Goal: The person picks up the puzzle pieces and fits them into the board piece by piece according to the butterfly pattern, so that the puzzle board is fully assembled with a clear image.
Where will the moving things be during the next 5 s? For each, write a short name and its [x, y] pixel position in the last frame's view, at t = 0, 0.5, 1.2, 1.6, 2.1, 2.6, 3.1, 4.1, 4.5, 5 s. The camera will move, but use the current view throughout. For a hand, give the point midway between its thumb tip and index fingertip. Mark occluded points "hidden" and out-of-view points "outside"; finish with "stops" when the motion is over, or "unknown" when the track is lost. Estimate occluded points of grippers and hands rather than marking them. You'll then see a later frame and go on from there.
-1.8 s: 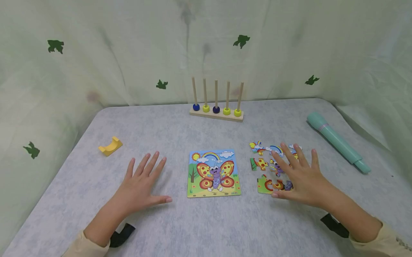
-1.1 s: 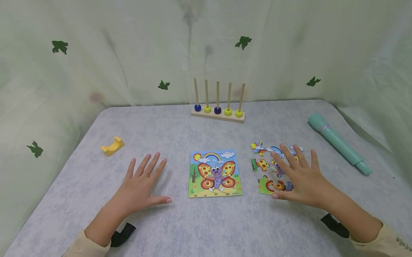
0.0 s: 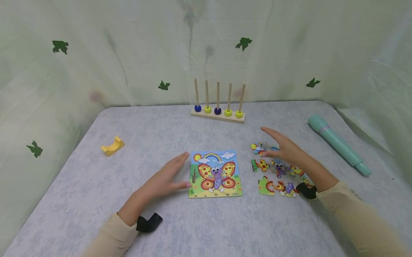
sun puzzle piece: [259, 148] [259, 148] [260, 149] [259, 144] [228, 154] [214, 168] [210, 167] [201, 160] stops
right hand: [255, 141] [254, 147] [253, 150] [250, 145] [219, 155] [204, 169] [203, 167] [195, 161] [195, 161] [212, 155]

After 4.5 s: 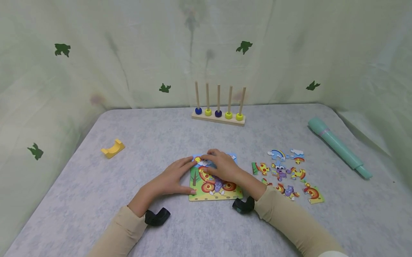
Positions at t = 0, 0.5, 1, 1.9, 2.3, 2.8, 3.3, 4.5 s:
rainbow puzzle piece: [277, 154] [277, 154] [277, 154] [277, 154] [277, 154] [270, 148] [232, 155] [212, 161]
right hand: [196, 164] [213, 157] [261, 146] [275, 154] [274, 155] [268, 151] [232, 158] [209, 162]

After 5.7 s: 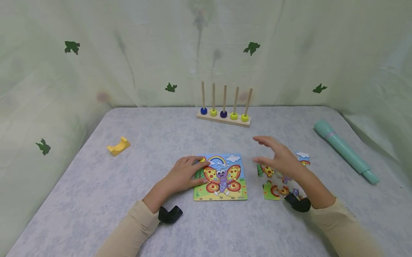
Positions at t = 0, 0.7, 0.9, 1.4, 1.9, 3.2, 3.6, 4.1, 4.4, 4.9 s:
cloud and wing tip puzzle piece: [304, 157] [304, 157] [304, 157] [302, 157] [303, 157] [234, 163] stops
right hand: [247, 149] [293, 149] [292, 154] [293, 158] [293, 156] [226, 164] [223, 165] stops

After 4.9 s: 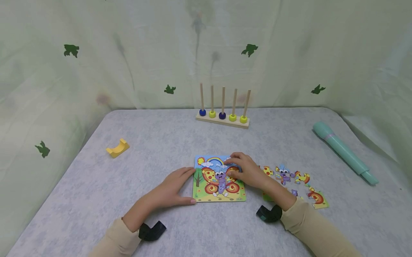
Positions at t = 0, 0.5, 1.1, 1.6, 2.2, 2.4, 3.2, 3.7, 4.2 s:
tree and wing puzzle piece: [267, 171] [267, 171] [267, 171] [267, 171] [264, 170] [264, 169] [217, 173] [205, 176] [204, 176]
right hand: [220, 168] [229, 159] [258, 162] [261, 169] [260, 171] [259, 170] [214, 174] [203, 177] [201, 177]

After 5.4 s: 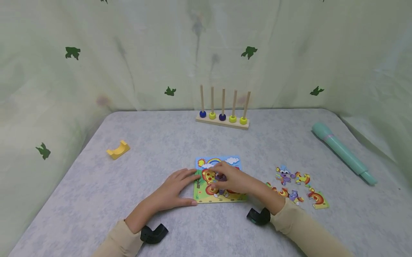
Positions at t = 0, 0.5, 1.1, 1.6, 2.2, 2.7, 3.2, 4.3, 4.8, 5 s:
butterfly face puzzle piece: [285, 175] [285, 175] [285, 175] [286, 174] [287, 175] [268, 171] [227, 178] [221, 177] stops
right hand: [203, 177] [244, 164] [274, 167] [274, 173] [274, 175] [256, 173] [215, 181] [209, 179] [210, 177] [212, 174]

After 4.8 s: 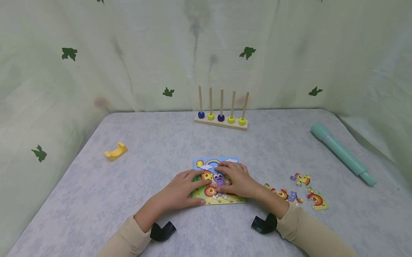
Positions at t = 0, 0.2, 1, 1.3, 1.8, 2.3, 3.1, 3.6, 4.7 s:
yellow spotted wing puzzle piece: [302, 179] [302, 179] [302, 179] [302, 179] [302, 179] [301, 180] [300, 175] [259, 175] [232, 177]
right hand: [209, 178] [211, 176] [278, 163] [288, 168] [288, 175] [288, 179] [286, 174] [248, 174] [217, 179]

